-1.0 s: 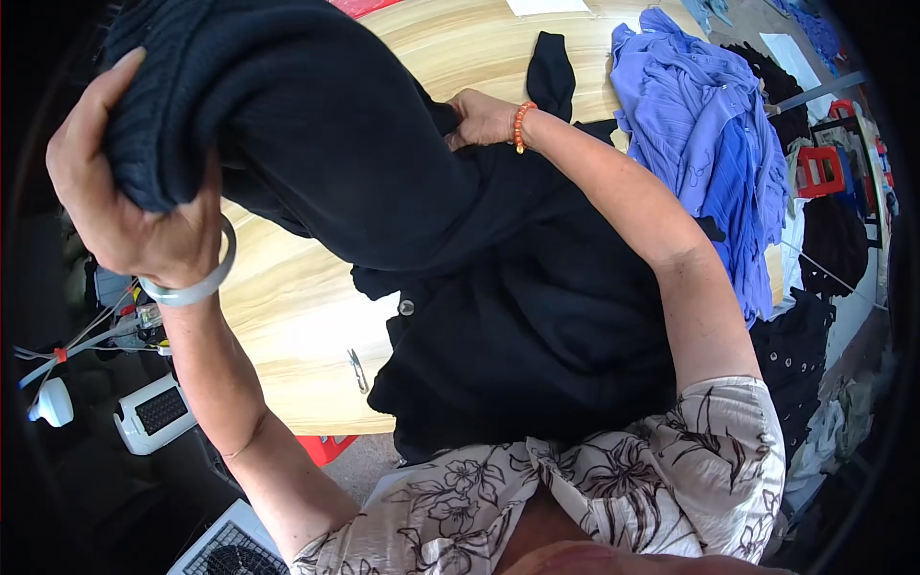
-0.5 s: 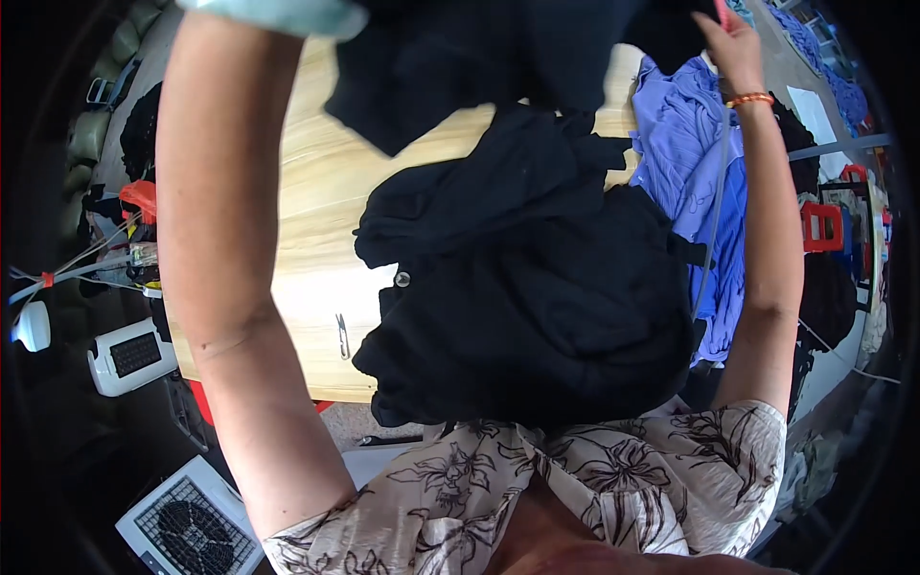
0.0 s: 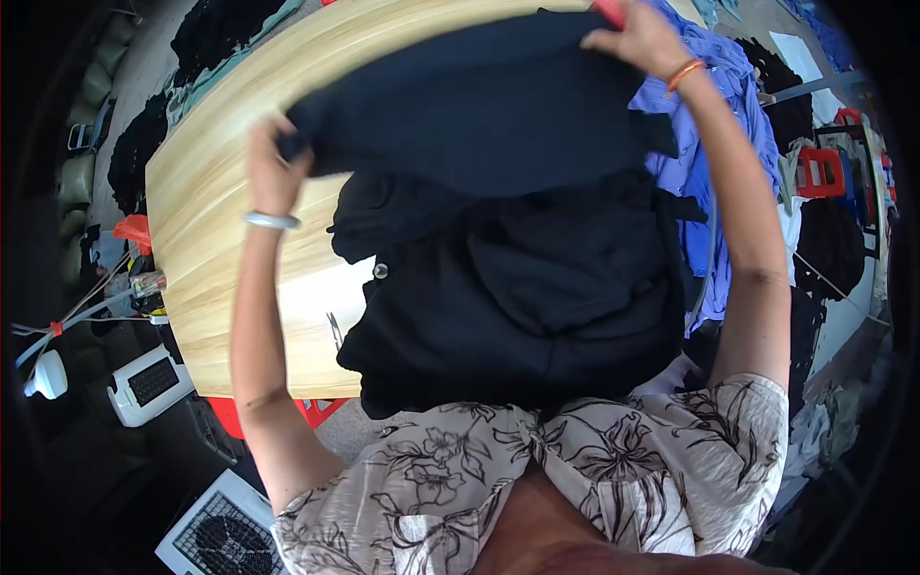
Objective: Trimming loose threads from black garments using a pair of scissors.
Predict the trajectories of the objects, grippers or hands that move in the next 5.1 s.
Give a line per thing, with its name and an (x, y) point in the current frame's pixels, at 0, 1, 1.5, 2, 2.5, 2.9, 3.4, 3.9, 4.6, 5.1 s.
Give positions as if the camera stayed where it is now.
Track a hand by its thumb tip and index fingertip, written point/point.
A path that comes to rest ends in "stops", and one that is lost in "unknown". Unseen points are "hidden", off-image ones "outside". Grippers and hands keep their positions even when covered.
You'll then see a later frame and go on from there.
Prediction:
black buttoned knit cardigan: (482, 112) (488, 135) (480, 143) (472, 154) (469, 158) (482, 145) (488, 146) (512, 143) (516, 151) (500, 144)
red long-nozzle lighter: (609, 11) (600, 8) (622, 72) (526, 139) (508, 149) (526, 162) (562, 164) (598, 161) (638, 166) (656, 174)
left hand: (302, 147)/(288, 130) (384, 188)/(376, 164) (388, 191)/(385, 177) (389, 184)/(379, 177) (406, 150)/(398, 129) (434, 156)/(425, 146) (473, 142)/(465, 135) (512, 124)/(509, 115) (564, 126)/(557, 108) (590, 126)/(590, 107)
right hand: (589, 36)/(604, 13) (609, 37)/(619, 17) (640, 96)/(645, 76) (553, 165)/(542, 133) (538, 169)/(523, 142) (557, 184)/(554, 161) (584, 187)/(585, 163) (614, 188)/(622, 172) (648, 191)/(655, 178) (662, 194)/(673, 189)

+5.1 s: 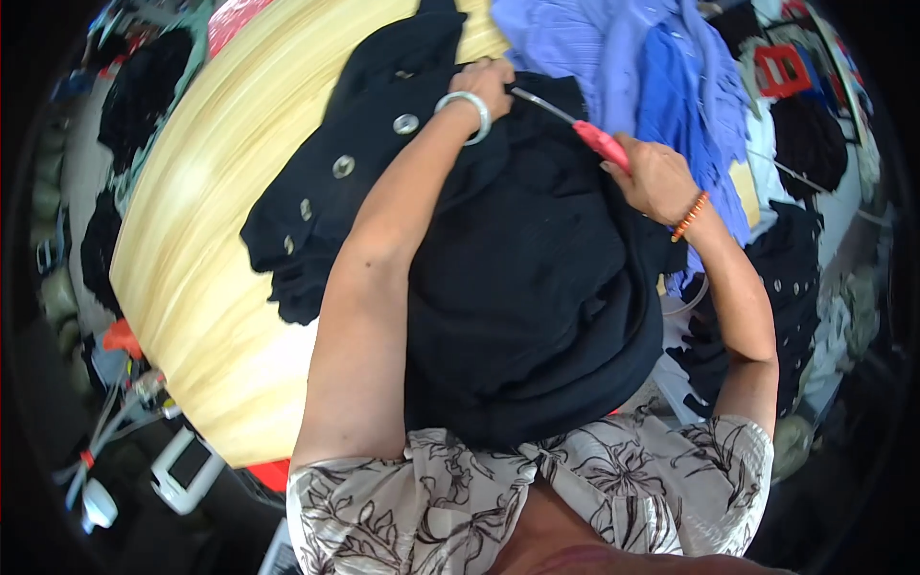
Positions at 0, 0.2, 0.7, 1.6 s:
black buttoned knit cardigan: (417, 151) (399, 148) (377, 187) (373, 180)
red long-nozzle lighter: (597, 139) (615, 130) (454, 115) (422, 143)
left hand: (510, 98)/(504, 76) (475, 126)/(467, 80) (281, 203)/(280, 195) (335, 276)/(329, 268)
right hand: (609, 162)/(622, 151) (617, 151)/(627, 135) (477, 155)/(488, 129) (455, 164)/(460, 143)

